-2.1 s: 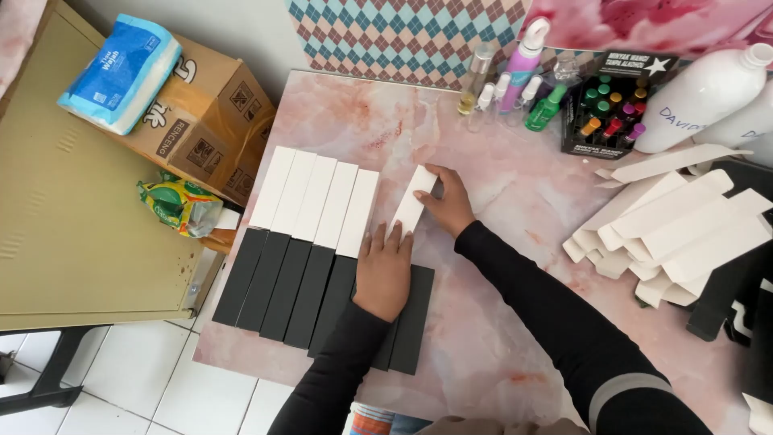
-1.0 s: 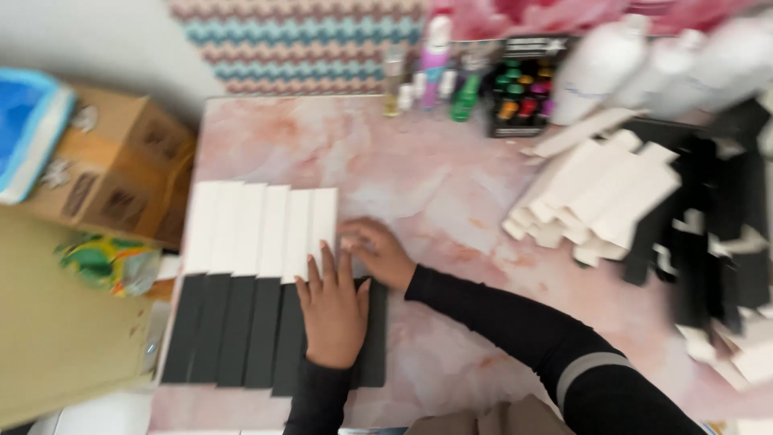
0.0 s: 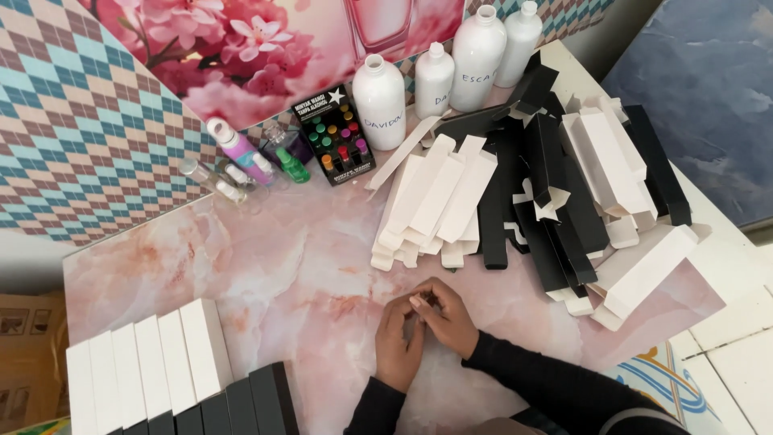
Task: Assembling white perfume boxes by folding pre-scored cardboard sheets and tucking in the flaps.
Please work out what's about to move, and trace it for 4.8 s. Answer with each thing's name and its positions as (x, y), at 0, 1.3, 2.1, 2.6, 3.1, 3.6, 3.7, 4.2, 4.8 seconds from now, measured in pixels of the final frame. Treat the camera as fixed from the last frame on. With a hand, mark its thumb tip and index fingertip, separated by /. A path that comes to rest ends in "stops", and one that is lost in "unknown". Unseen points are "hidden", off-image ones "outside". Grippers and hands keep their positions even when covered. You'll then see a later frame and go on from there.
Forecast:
white folding carton: (403, 152) (402, 303) (396, 341) (398, 339) (397, 342) (396, 345) (395, 345) stops
left hand: (419, 317)/(420, 300) (365, 345)/(336, 314) (403, 370)/(371, 330) (415, 374)/(385, 331) (420, 372)/(386, 328) (421, 373)/(387, 328) (421, 372)/(387, 327) (421, 368)/(387, 325) (428, 378)/(387, 326)
right hand: (413, 298)/(410, 301) (411, 322)/(416, 282) (389, 363)/(419, 355) (386, 301)/(390, 296) (399, 323)/(406, 325) (402, 321)/(395, 322) (404, 318)/(393, 313) (400, 310)/(386, 298) (420, 372)/(419, 367)

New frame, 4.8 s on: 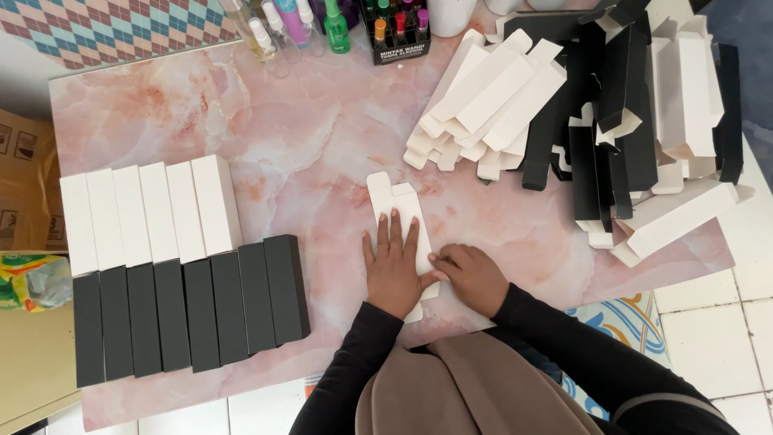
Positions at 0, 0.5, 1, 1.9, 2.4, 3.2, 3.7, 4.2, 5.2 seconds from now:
left hand: (449, 274)/(414, 220) (449, 276)/(414, 221) (412, 271)/(391, 214) (396, 259)/(394, 226) (430, 272)/(391, 220) (431, 272)/(380, 218) (432, 275)/(395, 221) (408, 252)/(397, 222) (406, 258)/(397, 228)
right hand: (436, 270)/(436, 265) (451, 298)/(443, 296) (421, 268)/(408, 241) (403, 266)/(396, 262) (409, 190)/(412, 193) (387, 197)/(405, 201) (411, 210)/(417, 207) (417, 217)/(425, 222) (430, 252)/(429, 222)

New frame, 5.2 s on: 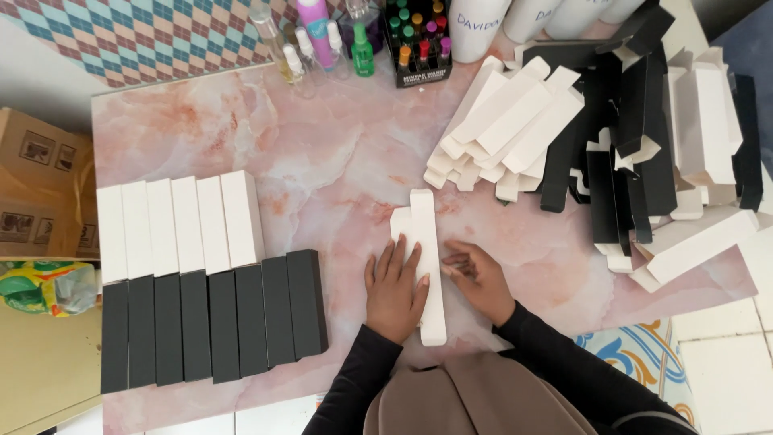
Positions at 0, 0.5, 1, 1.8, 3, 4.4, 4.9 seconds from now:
white folding carton: (420, 265) (416, 266) (419, 245) (422, 257) (418, 241) (429, 248) (431, 248)
left hand: (426, 276)/(418, 246) (411, 238)/(365, 205) (419, 213)/(398, 183) (402, 208)/(407, 199) (390, 206)/(397, 185) (426, 219)/(400, 179) (429, 218)/(419, 202)
right hand: (449, 271)/(449, 240) (416, 235)/(420, 197) (428, 211)/(430, 205) (425, 207)/(424, 202) (432, 194)/(432, 190) (431, 201)/(431, 185) (432, 201)/(430, 185)

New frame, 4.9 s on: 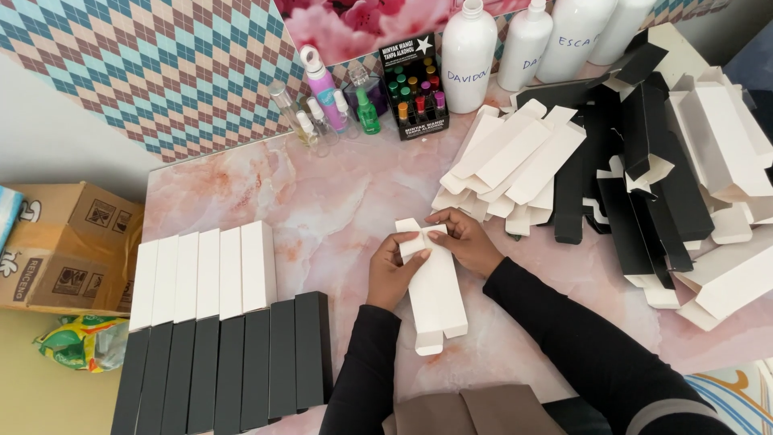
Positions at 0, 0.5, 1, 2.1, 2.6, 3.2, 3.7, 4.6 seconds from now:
white folding carton: (434, 284) (435, 288) (442, 294) (419, 248) (420, 251) (404, 239) (452, 233) (425, 230)
left hand: (427, 252)/(417, 236) (423, 250)/(403, 222) (411, 239)/(420, 245) (406, 236)/(392, 215) (418, 245)/(408, 217) (386, 242)/(391, 230) (390, 237)/(408, 229) (434, 254)/(398, 224)
right hand: (431, 235)/(429, 221) (426, 236)/(417, 225) (428, 238)/(428, 239) (437, 222)/(436, 223) (431, 232)/(433, 220) (425, 243)/(429, 203) (431, 233)/(447, 195) (412, 264)/(434, 237)

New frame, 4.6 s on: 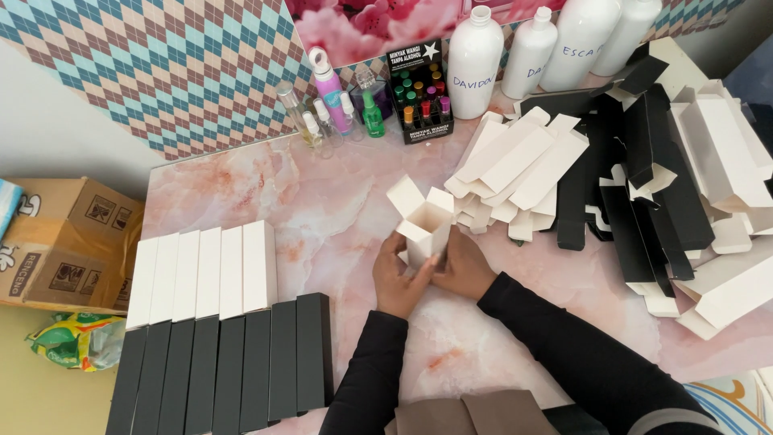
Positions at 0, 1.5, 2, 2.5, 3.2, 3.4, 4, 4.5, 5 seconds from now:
white folding carton: (429, 232) (435, 277) (435, 278) (437, 280) (437, 278) (436, 276) (410, 268) (377, 235) (451, 243)
left hand: (438, 256)/(402, 225) (437, 298)/(426, 269) (435, 299)/(424, 272) (439, 303)/(418, 269) (437, 298)/(424, 275) (436, 297)/(430, 277) (400, 271)/(387, 258) (334, 252)/(328, 250) (407, 249)/(391, 226)
right hand: (415, 266)/(437, 240) (434, 295)/(440, 268) (438, 295)/(441, 273) (443, 297)/(442, 285) (451, 280)/(449, 279) (446, 286)/(444, 280) (420, 284)/(416, 254) (411, 278)/(445, 215) (453, 261)/(466, 220)

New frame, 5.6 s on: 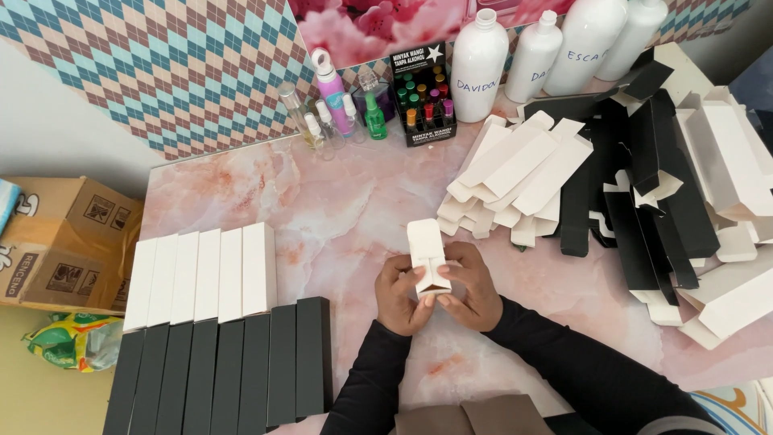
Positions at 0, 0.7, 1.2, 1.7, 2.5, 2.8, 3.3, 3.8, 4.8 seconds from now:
white folding carton: (431, 277) (437, 279) (435, 277) (417, 275) (419, 257) (434, 269) (456, 247) (463, 253) (452, 269)
left hand: (431, 297)/(423, 268) (437, 300)/(417, 277) (436, 297)/(430, 287) (382, 246)/(383, 227) (399, 240)/(405, 222) (417, 246)/(430, 229) (414, 280)/(438, 237) (449, 313)/(448, 242) (453, 290)/(454, 255)
right hand: (442, 295)/(437, 268) (448, 289)/(445, 286) (442, 293)/(439, 286) (430, 271)/(428, 231) (426, 284)/(439, 214) (436, 255)/(462, 198) (490, 204)/(484, 211) (501, 202)/(494, 219) (468, 225)/(472, 219)

